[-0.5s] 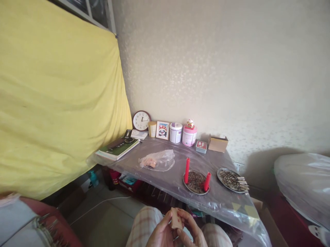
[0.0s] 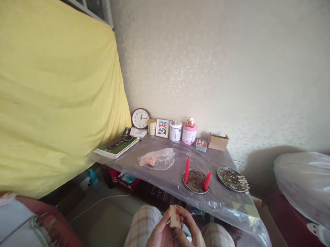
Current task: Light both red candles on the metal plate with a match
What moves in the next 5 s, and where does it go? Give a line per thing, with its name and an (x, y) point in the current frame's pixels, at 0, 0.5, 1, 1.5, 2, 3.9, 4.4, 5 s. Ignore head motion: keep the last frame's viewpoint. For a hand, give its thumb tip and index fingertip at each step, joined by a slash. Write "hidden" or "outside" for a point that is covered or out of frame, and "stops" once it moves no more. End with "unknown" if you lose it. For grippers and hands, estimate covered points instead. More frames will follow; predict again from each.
small tan matchbox: (175, 218) (174, 215) (175, 215) (175, 215) (172, 219) (170, 240) (169, 244) (168, 236)
left hand: (172, 209)/(176, 210) (172, 208)/(177, 209) (171, 209)/(178, 211) (173, 212)/(178, 214) (169, 214)/(175, 215) (168, 226)/(176, 238) (169, 228)/(173, 238) (166, 226)/(172, 218)
right hand: (177, 226)/(176, 209) (176, 223)/(176, 206) (176, 221)/(177, 205) (176, 221)/(178, 204) (182, 216)/(180, 207) (178, 229)/(181, 235) (177, 228)/(181, 239) (184, 228)/(179, 233)

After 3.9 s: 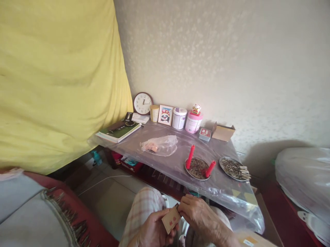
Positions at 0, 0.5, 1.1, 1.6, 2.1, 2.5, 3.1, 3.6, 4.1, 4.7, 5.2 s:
small tan matchbox: (171, 219) (170, 222) (170, 216) (169, 208) (171, 207) (172, 210) (170, 203) (171, 205) (169, 208) (167, 215) (170, 216)
wooden matchstick: hidden hidden (176, 208) (180, 196) (176, 198) (177, 194) (179, 188) (179, 189) (176, 192) (176, 197) (177, 201)
left hand: (170, 207)/(176, 217) (170, 208)/(173, 217) (168, 207)/(173, 201) (166, 199)/(170, 192) (168, 200)/(170, 191) (169, 201)/(173, 192) (166, 196)/(170, 188) (168, 198)/(171, 190) (165, 202)/(166, 193) (165, 207)/(167, 198) (168, 207)/(170, 203)
right hand: (179, 211)/(182, 216) (178, 209)/(181, 219) (185, 210)/(180, 214) (187, 194)/(185, 199) (184, 198)/(179, 202) (177, 201)/(174, 204) (176, 216)/(179, 193) (173, 224)/(178, 196) (171, 227)/(176, 198) (171, 234)/(176, 203) (173, 232)/(178, 205)

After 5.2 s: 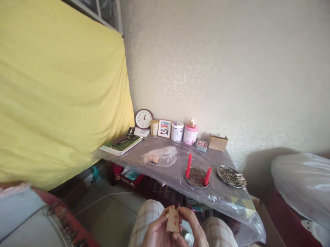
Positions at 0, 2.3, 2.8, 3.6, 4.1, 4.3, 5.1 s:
small tan matchbox: (173, 220) (181, 220) (176, 209) (181, 206) (182, 207) (182, 205) (181, 197)
wooden matchstick: (179, 206) hidden (201, 213) (189, 205) (188, 205) (188, 204) (190, 195)
left hand: (171, 211)/(172, 208) (178, 224)/(179, 213) (169, 210)/(174, 203) (179, 209)/(179, 202) (180, 210)/(182, 203) (180, 209)/(181, 202) (179, 198)/(181, 194)
right hand: (176, 237)/(180, 210) (193, 228)/(190, 216) (209, 217)/(206, 213) (195, 213)/(192, 208) (195, 213)/(192, 208) (194, 213)/(191, 206) (196, 199)/(195, 198)

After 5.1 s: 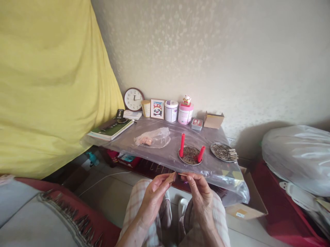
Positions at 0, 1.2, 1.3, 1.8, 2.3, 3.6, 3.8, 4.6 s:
small tan matchbox: (172, 178) (170, 173) (171, 173) (171, 174) (171, 173) (165, 177) (164, 177) (162, 182)
wooden matchstick: (182, 175) (184, 176) (184, 175) (182, 170) (178, 172) hidden hidden (190, 154)
left hand: (170, 179)/(172, 175) (169, 174)/(169, 172) (169, 174)/(170, 171) (170, 174)/(172, 173) (170, 174)/(171, 172) (161, 178)/(163, 176) (160, 178)/(162, 177) (156, 183)/(159, 180)

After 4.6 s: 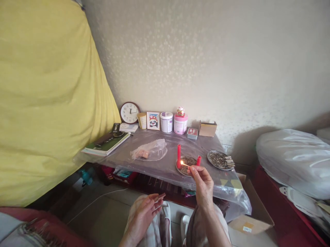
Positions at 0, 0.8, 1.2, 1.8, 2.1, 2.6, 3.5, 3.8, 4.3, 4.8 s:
wooden matchstick: (186, 165) (184, 150) (183, 148) (183, 146) (183, 145) (183, 145) (183, 145) (184, 144) (204, 145) (209, 158)
left hand: (153, 199)/(157, 195) (149, 201)/(155, 197) stops
right hand: (192, 168)/(193, 169) (189, 152)/(189, 155) (188, 148)/(189, 152) (187, 145)/(187, 150) (187, 144)/(187, 149) (186, 145)/(187, 148) (186, 145)/(186, 148) (188, 145)/(188, 148) (209, 149)/(210, 151) (215, 160)/(214, 164)

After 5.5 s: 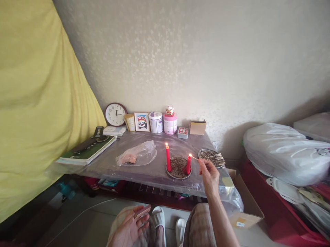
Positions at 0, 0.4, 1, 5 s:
small tan matchbox: (142, 211) (142, 211) (142, 211) (152, 215)
right hand: (200, 159)/(199, 163) (199, 159)/(198, 162) (199, 159)/(198, 163) (156, 213)/(157, 209)

